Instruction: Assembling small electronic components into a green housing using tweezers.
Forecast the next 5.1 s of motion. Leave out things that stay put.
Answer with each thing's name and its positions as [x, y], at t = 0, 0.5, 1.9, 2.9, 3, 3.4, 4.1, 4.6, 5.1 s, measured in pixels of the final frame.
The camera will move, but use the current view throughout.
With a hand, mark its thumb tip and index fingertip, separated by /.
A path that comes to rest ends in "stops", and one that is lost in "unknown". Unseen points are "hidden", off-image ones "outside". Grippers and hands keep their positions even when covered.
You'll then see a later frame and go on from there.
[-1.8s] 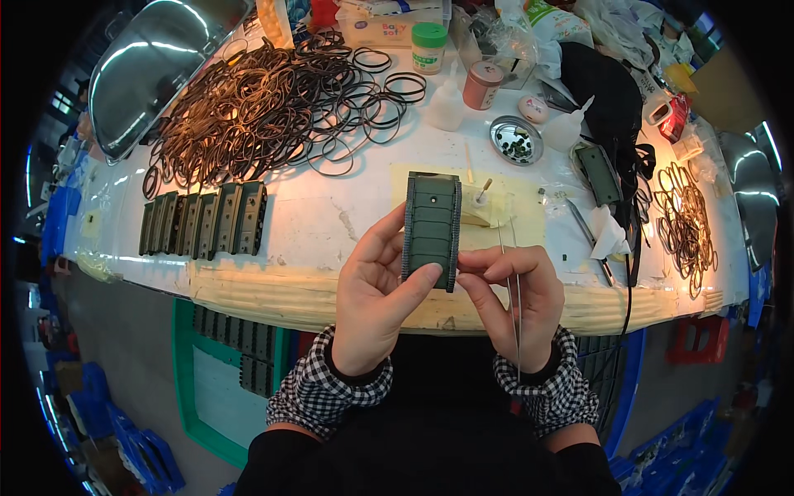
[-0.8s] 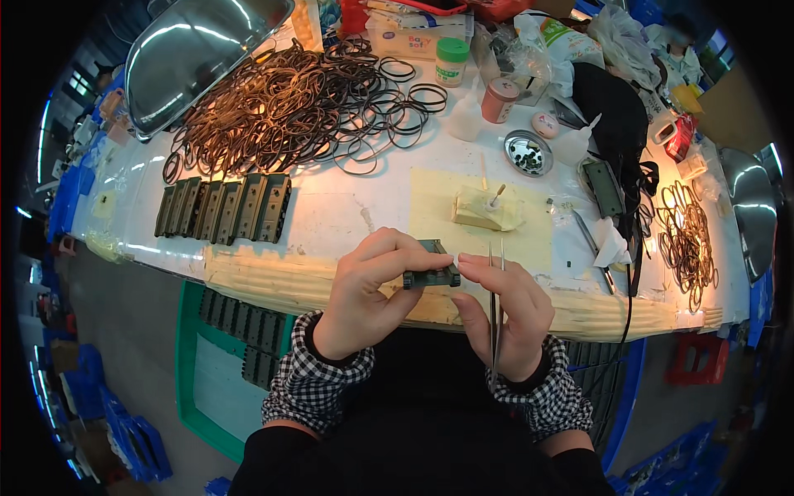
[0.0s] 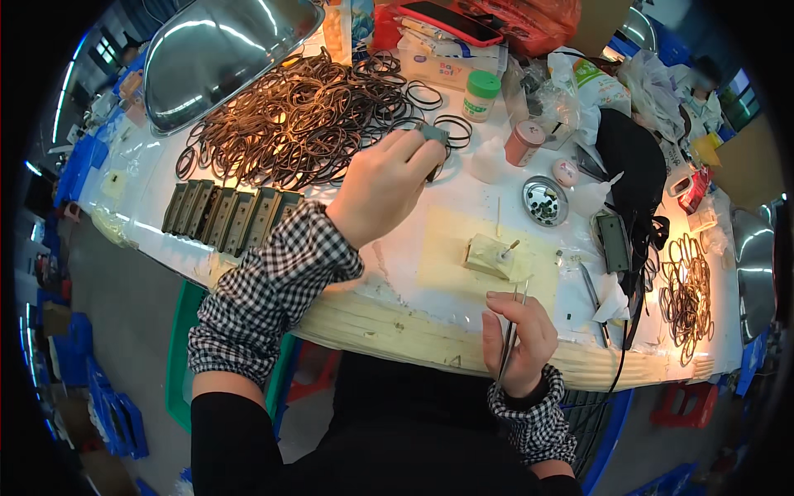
green plastic tank hull housing: [434, 144] [443, 103] [444, 111] [444, 111] [444, 111] [445, 113] [417, 108] [412, 260] [398, 294]
metal tweezers: [510, 332] [512, 338] hidden [509, 341] [509, 342] [506, 343] [519, 337] [521, 346] [504, 345]
left hand: [418, 172]/[434, 159] [455, 128]/[462, 111] [238, 357]/[233, 356] [410, 264]/[411, 257] [423, 264]/[426, 255] [454, 99]/[429, 97] [423, 93]/[405, 96] [392, 250]/[408, 230] [384, 271]/[416, 257]

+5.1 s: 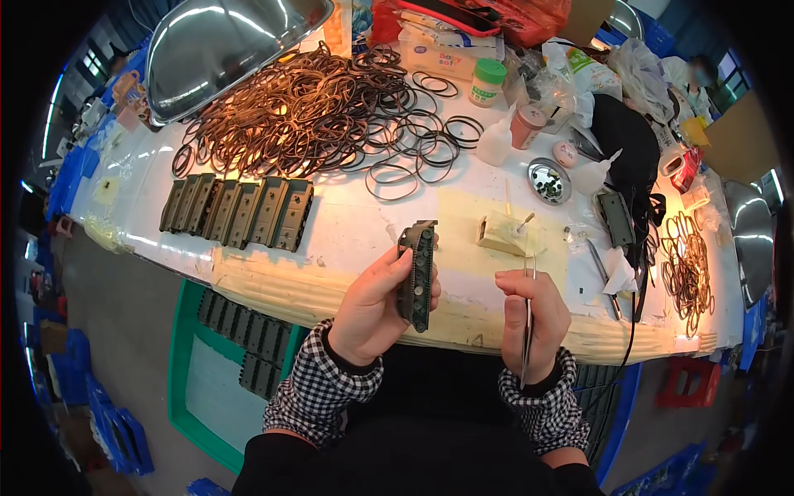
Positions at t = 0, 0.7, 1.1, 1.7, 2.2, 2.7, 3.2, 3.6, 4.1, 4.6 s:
green plastic tank hull housing: [417, 275] [417, 299] [422, 305] [403, 304] [382, 299] [367, 286] [372, 287] [377, 287] [422, 302] [428, 307]
metal tweezers: [528, 317] [510, 321] [510, 320] [528, 299] [516, 300] [457, 280] [446, 269] [459, 263] [493, 290] [481, 315]
tiny dark plastic wheel: [434, 246] [434, 246] [434, 246] [434, 246] [434, 246] [434, 246] [432, 255] [430, 264] [427, 277] [432, 285]
left hand: [403, 251]/[432, 238] [400, 261]/[422, 276] [404, 261]/[427, 284] [384, 259]/[408, 280] [358, 256]/[386, 273] [335, 248]/[363, 266] [342, 251]/[366, 272] [350, 250]/[375, 268] [405, 267]/[434, 268] [402, 274]/[442, 268]
right hand: [503, 292]/[506, 282] [467, 307]/[487, 286] [463, 324]/[487, 287] [507, 274]/[510, 264] [484, 275]/[499, 241] [449, 280]/[443, 262] [445, 266]/[440, 257] [445, 259]/[448, 249] [442, 285]/[467, 283] [440, 299]/[458, 303]

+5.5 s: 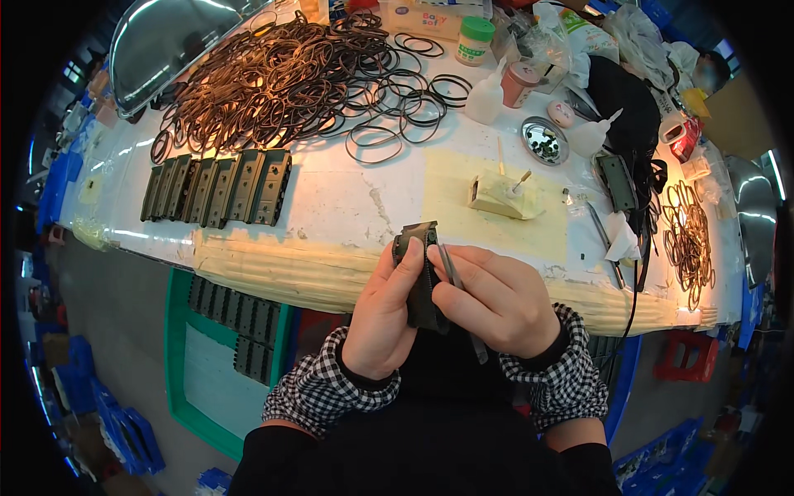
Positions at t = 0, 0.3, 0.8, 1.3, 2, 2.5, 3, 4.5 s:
green plastic tank hull housing: [422, 278] [428, 281] [430, 283] [427, 277] [427, 282] [424, 287] [425, 286] [365, 228]
metal tweezers: [460, 300] [470, 293] [493, 270] [482, 281] [494, 295] [500, 274] [484, 282] [524, 286]
left hand: [408, 237]/[436, 231] [414, 238]/[451, 244] [413, 247]/[445, 258] [414, 247]/[444, 242] [410, 253]/[440, 241] [406, 252]/[446, 259] [407, 250]/[444, 249] [403, 272]/[401, 229]
right hand: [447, 298]/[450, 290] [456, 297]/[457, 286] [467, 262]/[470, 264] [464, 281]/[462, 267] [454, 300]/[468, 285] [469, 258]/[472, 255] [459, 275]/[461, 267] [467, 283]/[486, 275]

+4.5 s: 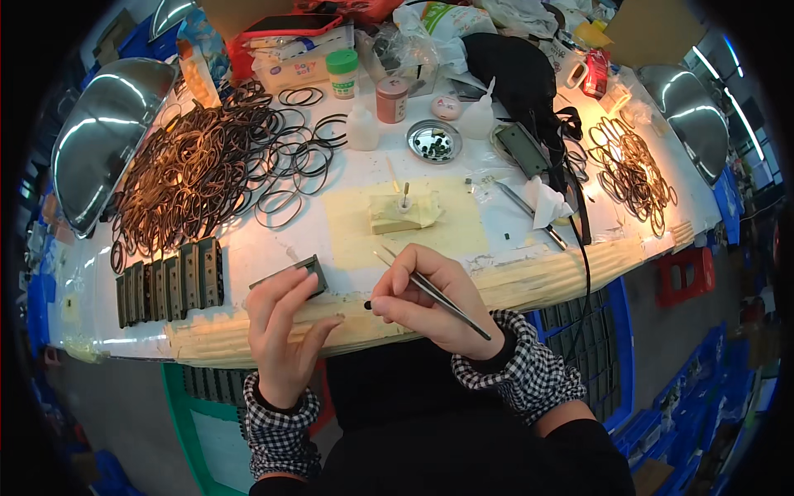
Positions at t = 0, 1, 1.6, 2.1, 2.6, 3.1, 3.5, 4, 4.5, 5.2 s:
metal tweezers: [432, 291] [467, 283] [453, 257] stops
metal craft knife: [530, 212] [530, 212] [530, 212] [509, 196] [535, 188] [398, 323] [397, 329] [407, 332] [396, 330] [399, 326]
tiny dark plastic wheel: [368, 305] [372, 307] hidden hidden hidden [362, 341] stops
left hand: [330, 313]/[311, 277] [367, 321]/[359, 307] [390, 325]/[386, 322] [375, 330]/[369, 329] [371, 336]/[363, 335] [369, 344]/[357, 344] [366, 346]/[357, 348] [367, 345]/[356, 349] [368, 345]/[357, 348] [361, 345]/[353, 345]
right hand: [380, 306]/[397, 293] [455, 270]/[454, 248] [525, 219]/[532, 204] [532, 208]/[535, 205] [545, 200]/[548, 176] [425, 328]/[400, 305] [427, 347]/[386, 322] [436, 347]/[394, 330] [427, 347]/[386, 320] [438, 340]/[399, 316]

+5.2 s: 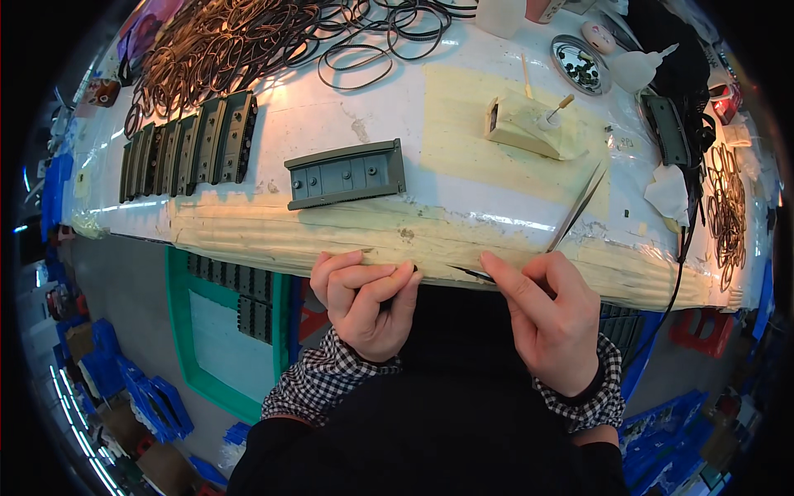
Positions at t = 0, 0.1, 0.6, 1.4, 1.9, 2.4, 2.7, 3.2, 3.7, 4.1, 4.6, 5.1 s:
metal craft knife: [491, 279] [486, 286] [492, 289] [493, 286] [491, 286] [491, 285] [488, 285] [480, 281] [454, 277] [498, 278] [656, 205] [671, 232]
tiny dark plastic wheel: [414, 268] [417, 269] [419, 269] [419, 267] [421, 268] [421, 267] [421, 266] [422, 266] [422, 263] [419, 267] [440, 256] [473, 239]
right hand: [514, 302]/[487, 260] [502, 302]/[472, 263] [499, 305]/[463, 261] [494, 304]/[462, 261] [495, 304]/[462, 261] [495, 303]/[462, 262] [496, 308]/[464, 263] [495, 310]/[462, 263] [488, 309]/[465, 262] [532, 290]/[509, 251] [662, 216]/[664, 208] [508, 266]/[504, 247]

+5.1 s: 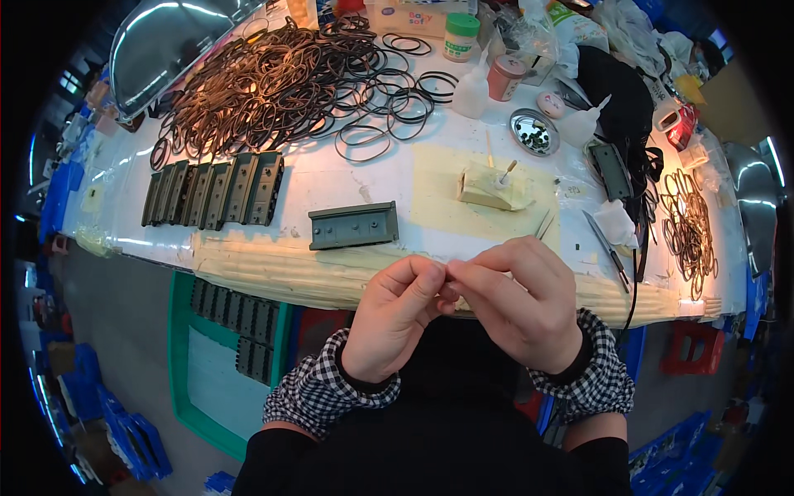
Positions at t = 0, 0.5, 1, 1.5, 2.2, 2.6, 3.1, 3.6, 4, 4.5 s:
green plastic tank hull housing: [354, 226] [362, 225] [409, 253] [428, 286] [436, 286] stops
tiny dark plastic wheel: [445, 268] [461, 258] [460, 231] [437, 255] [444, 249] [448, 245] hidden hidden hidden hidden
left hand: [424, 267]/[441, 277] [366, 249]/[366, 193] [379, 237]/[418, 213] [415, 273]/[445, 247] [425, 267]/[452, 247] [428, 268]/[461, 250] [421, 264]/[452, 260] [422, 262]/[453, 257] [424, 265]/[451, 263] [422, 265]/[451, 263]
right hand: [473, 287]/[465, 267] [477, 264]/[479, 256] [473, 239]/[474, 229] [448, 266]/[454, 253] [455, 261]/[460, 250] [459, 256]/[462, 249] [467, 262]/[461, 247] [467, 263]/[460, 246] [471, 281]/[459, 252] [469, 282]/[458, 254]

